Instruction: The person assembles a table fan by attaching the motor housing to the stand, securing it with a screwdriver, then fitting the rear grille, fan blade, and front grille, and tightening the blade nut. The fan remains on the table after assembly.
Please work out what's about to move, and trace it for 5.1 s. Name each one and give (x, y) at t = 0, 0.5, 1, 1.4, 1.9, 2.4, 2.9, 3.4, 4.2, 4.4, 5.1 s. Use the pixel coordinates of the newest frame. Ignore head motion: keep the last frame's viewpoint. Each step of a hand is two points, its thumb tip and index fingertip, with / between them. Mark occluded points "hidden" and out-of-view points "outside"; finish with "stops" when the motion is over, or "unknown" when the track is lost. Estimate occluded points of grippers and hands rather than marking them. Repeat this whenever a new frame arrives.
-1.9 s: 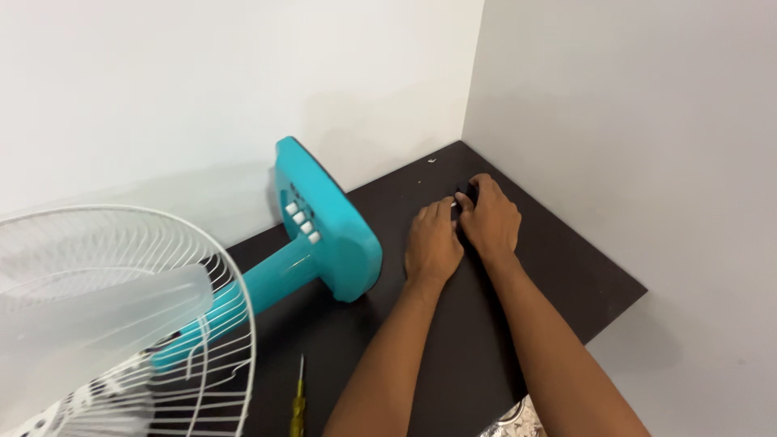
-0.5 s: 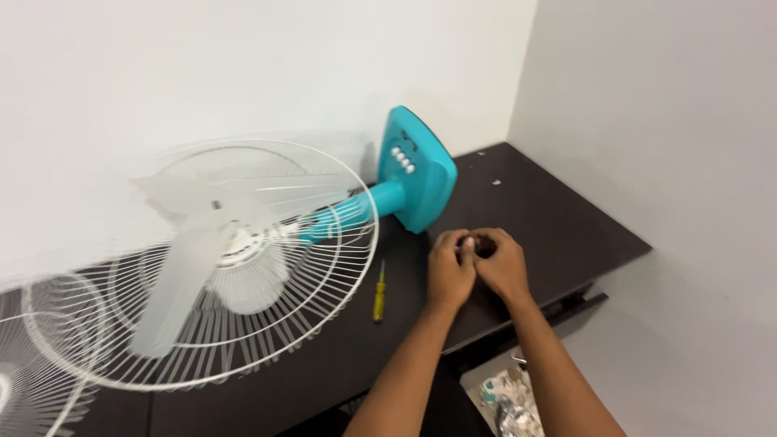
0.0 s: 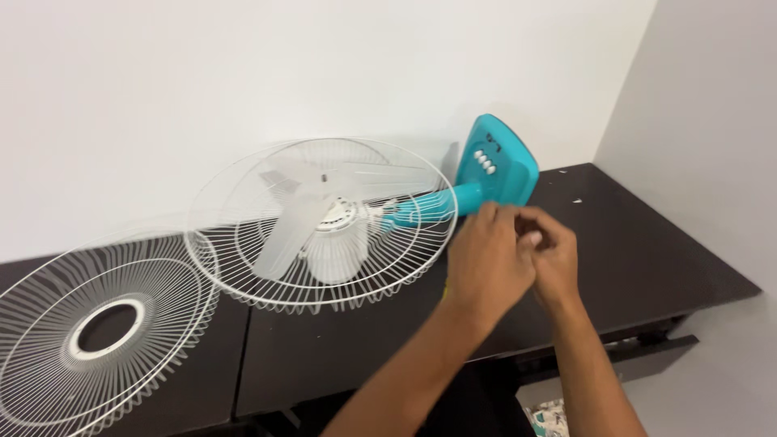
black blade nut: (477, 221) (363, 165) (334, 168) (341, 165) (332, 171) (336, 177) (338, 189) (336, 194) (338, 205) (338, 205) (325, 214)
teal table fan with rear grille and blades: (382, 216) (382, 216) (382, 216) (393, 221) (391, 219) (391, 224) (383, 232) (382, 234) (382, 228) (383, 225) (388, 218)
left hand: (534, 240)/(516, 225) (354, 146)/(347, 153) (308, 185)/(311, 132) (314, 184)/(331, 170) (319, 181)/(329, 167) (316, 169)/(328, 164) (317, 177)/(327, 174) (317, 184)/(329, 177) (310, 193)/(328, 186) (312, 192)/(328, 184) (295, 208)/(273, 199)
right hand: (514, 231)/(508, 216) (353, 178)/(354, 157) (337, 158)/(337, 163) (351, 154)/(343, 159) (338, 168)/(335, 162) (338, 177)/(325, 164) (334, 196)/(326, 177) (335, 201)/(330, 181) (337, 218)/(337, 191) (338, 219)/(337, 191) (335, 223)/(334, 202)

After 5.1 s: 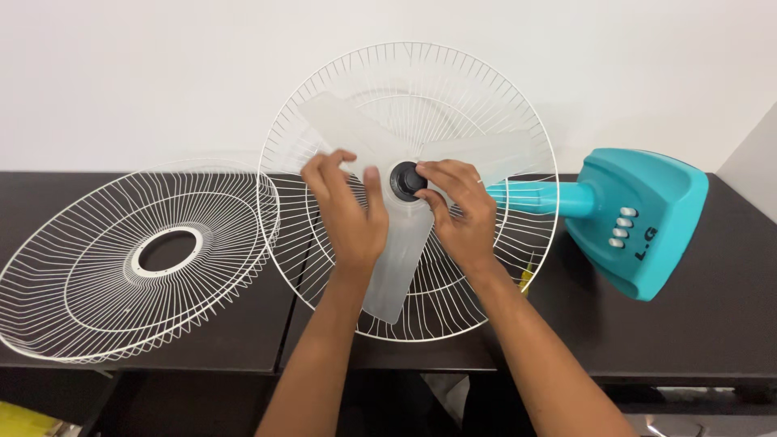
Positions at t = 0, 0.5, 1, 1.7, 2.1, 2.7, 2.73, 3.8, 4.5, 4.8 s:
teal table fan with rear grille and blades: (467, 195) (453, 195) (451, 197) (448, 200) (453, 197) stops
left hand: (375, 169)/(354, 154) (408, 212)/(389, 185) (410, 211)/(378, 179) stops
right hand: (416, 192)/(421, 168) (410, 192)/(411, 163) (422, 189)/(397, 167) (422, 179)/(411, 150) (424, 188)/(401, 166) (411, 186)/(398, 169) (413, 187)/(399, 167) (418, 187)/(398, 173) (412, 187)/(411, 167) (433, 200)/(404, 190)

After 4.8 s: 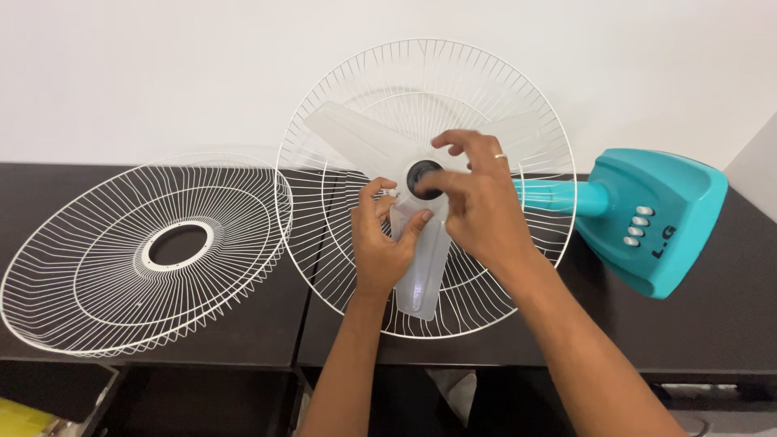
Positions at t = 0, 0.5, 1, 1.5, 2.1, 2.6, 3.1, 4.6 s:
right hand: (453, 202)/(424, 192) (413, 219)/(425, 198) (407, 190)/(443, 171) (427, 199)/(450, 187) (429, 191)/(449, 180) (435, 191)/(450, 180) (406, 230)/(414, 192) (410, 190)/(428, 167)

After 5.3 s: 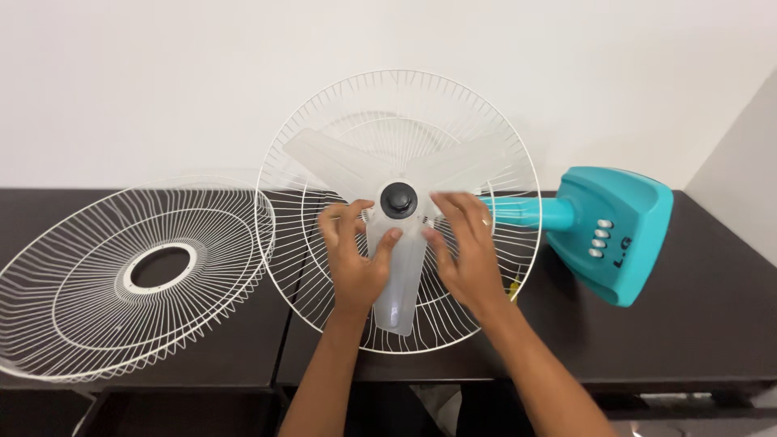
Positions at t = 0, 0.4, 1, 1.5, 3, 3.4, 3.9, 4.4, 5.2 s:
black blade nut: (398, 200) (404, 197) (403, 199) (411, 203) (402, 157) stops
white wire front grille: (146, 276) (146, 276) (146, 276) (146, 276) (146, 276) (146, 276) (146, 276) (146, 276) (83, 267)
left hand: (400, 228)/(368, 201) (415, 204)/(413, 180) (423, 203)/(410, 188) (430, 202)/(415, 190) (255, 207)/(256, 188) (255, 182)/(261, 172) (228, 169)/(253, 188) (280, 253)/(242, 258) (201, 219)/(187, 202)
right hand: (423, 229)/(434, 193) (410, 260)/(420, 219) (422, 246)/(419, 271) (424, 256)/(409, 267) (517, 260)/(532, 235) (537, 214)/(530, 202) (543, 191)/(533, 205) (533, 171)/(539, 170) (339, 233)/(349, 213)

